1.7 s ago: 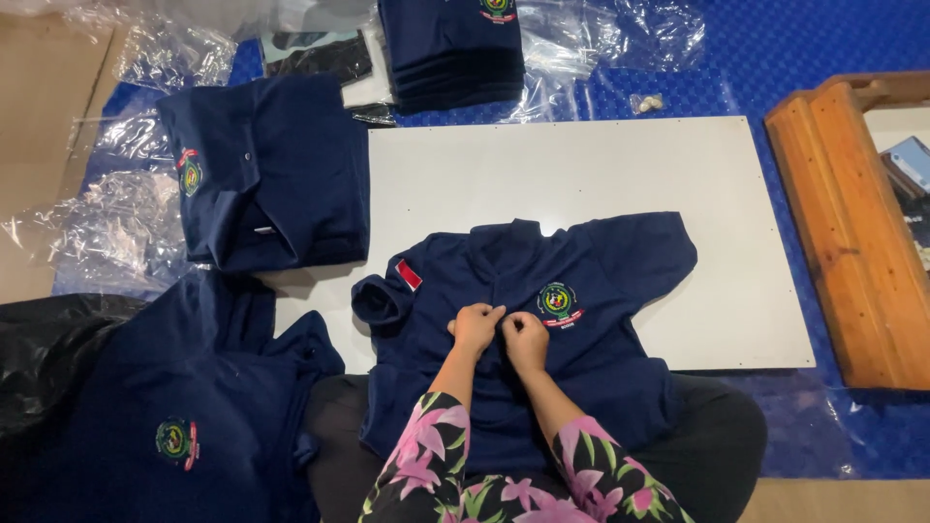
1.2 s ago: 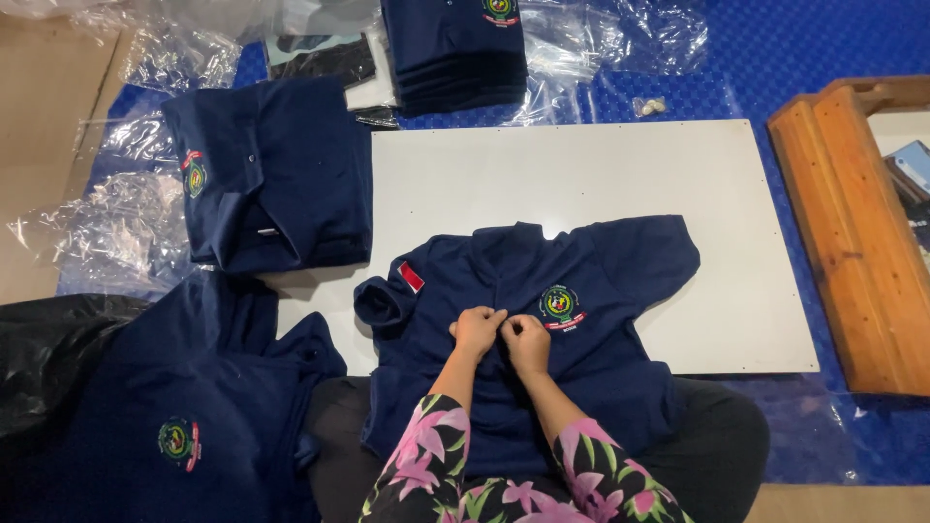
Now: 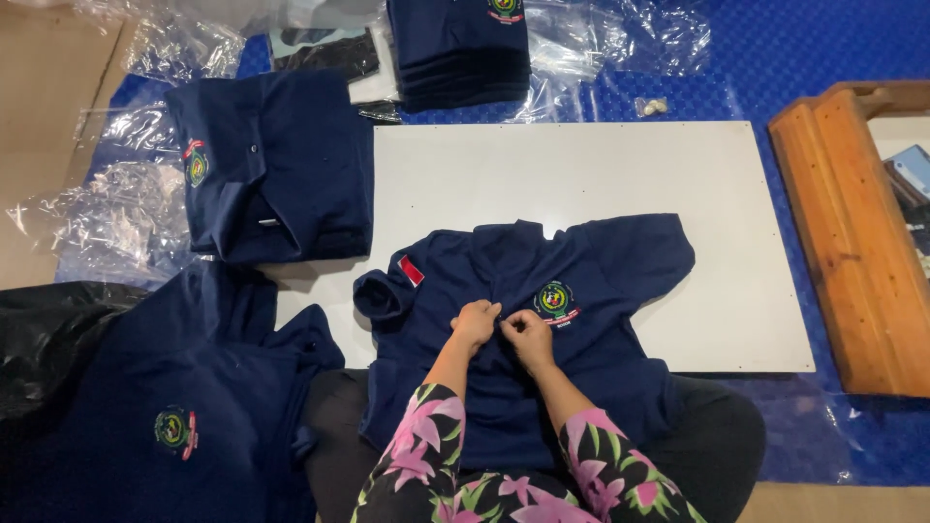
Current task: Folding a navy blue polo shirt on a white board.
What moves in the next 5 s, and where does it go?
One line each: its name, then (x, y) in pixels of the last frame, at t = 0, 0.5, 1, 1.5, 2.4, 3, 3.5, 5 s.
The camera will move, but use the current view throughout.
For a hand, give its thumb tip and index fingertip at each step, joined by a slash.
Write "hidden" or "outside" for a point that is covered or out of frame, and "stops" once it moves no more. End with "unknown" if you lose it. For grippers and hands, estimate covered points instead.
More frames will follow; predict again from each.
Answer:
right hand: (501, 323)/(505, 322) (505, 316)/(507, 319) (502, 309)/(507, 319) (503, 315)/(507, 320) (516, 319)/(520, 316) (519, 317)/(524, 314) (515, 314)/(521, 316) (513, 321)/(514, 322)

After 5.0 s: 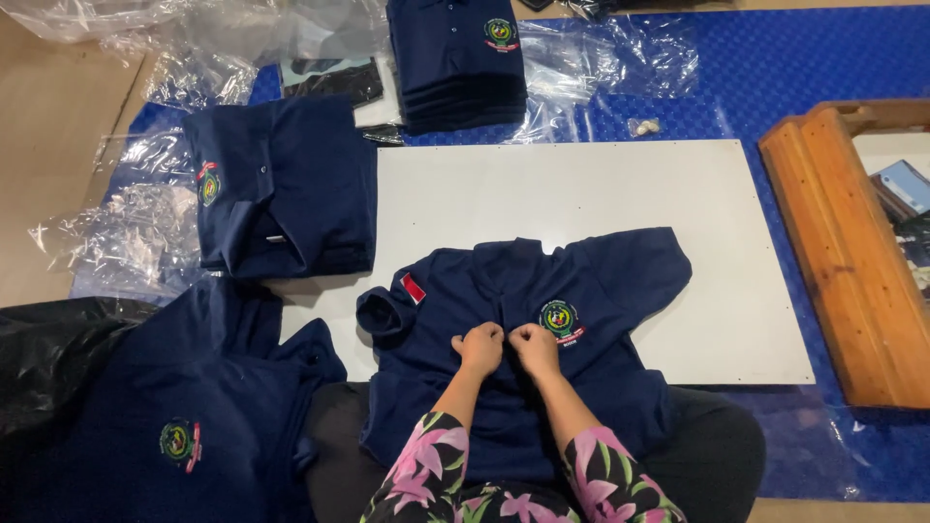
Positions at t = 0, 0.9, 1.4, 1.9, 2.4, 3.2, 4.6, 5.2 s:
left hand: (499, 332)/(503, 334) (517, 327)/(502, 333) (501, 327)/(496, 330) (503, 327)/(498, 330) (498, 335)/(494, 332) (500, 326)/(498, 326) (508, 326)/(498, 322) (497, 325)/(487, 313)

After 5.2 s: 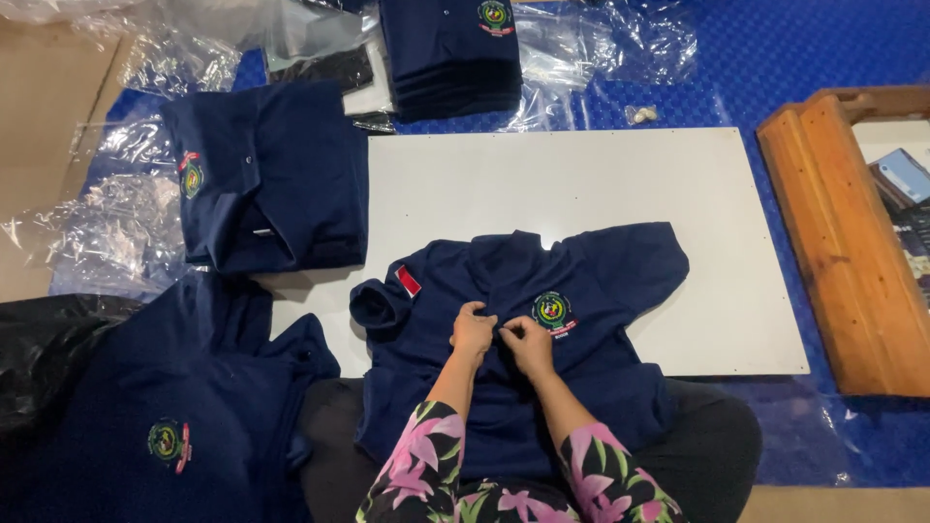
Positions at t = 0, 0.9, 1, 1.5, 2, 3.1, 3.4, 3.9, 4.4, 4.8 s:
left hand: (493, 319)/(483, 307) (498, 323)/(485, 310) (500, 324)/(476, 302) (497, 328)/(481, 303) (518, 364)/(489, 318) (503, 299)/(504, 298) (505, 295)/(509, 290) stops
right hand: (500, 331)/(505, 326) (504, 322)/(506, 319) (506, 323)/(505, 321) (504, 323)/(504, 321) (531, 324)/(555, 283) (526, 297)/(523, 297) (506, 288)/(520, 289) (506, 296)/(521, 282) (520, 291)/(525, 285) (514, 292)/(519, 292)

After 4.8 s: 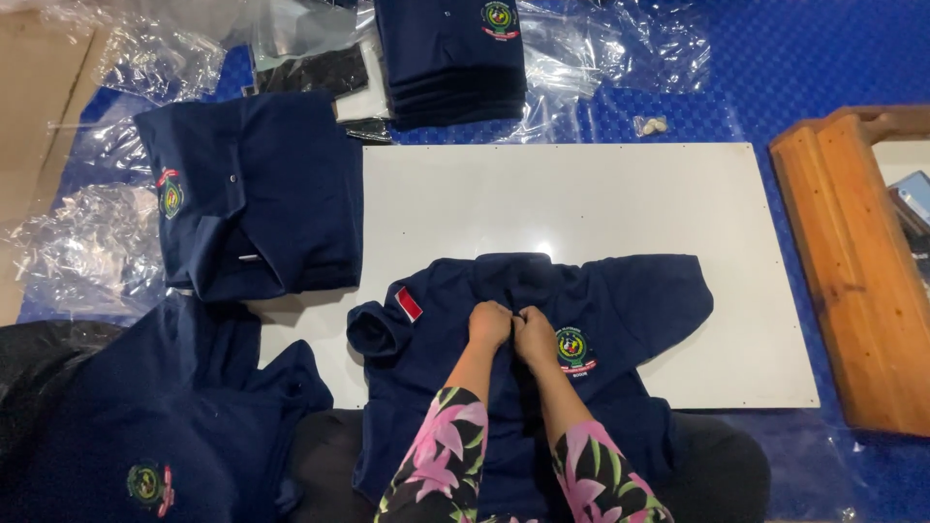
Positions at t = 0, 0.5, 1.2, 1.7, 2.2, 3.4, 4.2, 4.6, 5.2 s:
left hand: (506, 311)/(507, 313) (509, 311)/(506, 313) (517, 310)/(510, 312) (510, 318)/(493, 301) (507, 318)/(492, 299) (499, 355)/(464, 320) (486, 293)/(486, 271) (464, 286)/(469, 285) (485, 292)/(481, 288)
right hand: (514, 317)/(519, 316) (518, 313)/(518, 310) (512, 322)/(514, 322) (509, 323)/(512, 324) (506, 322)/(510, 324) (564, 316)/(595, 288) (543, 270)/(544, 272) (539, 286)/(543, 292) (524, 291)/(533, 281)

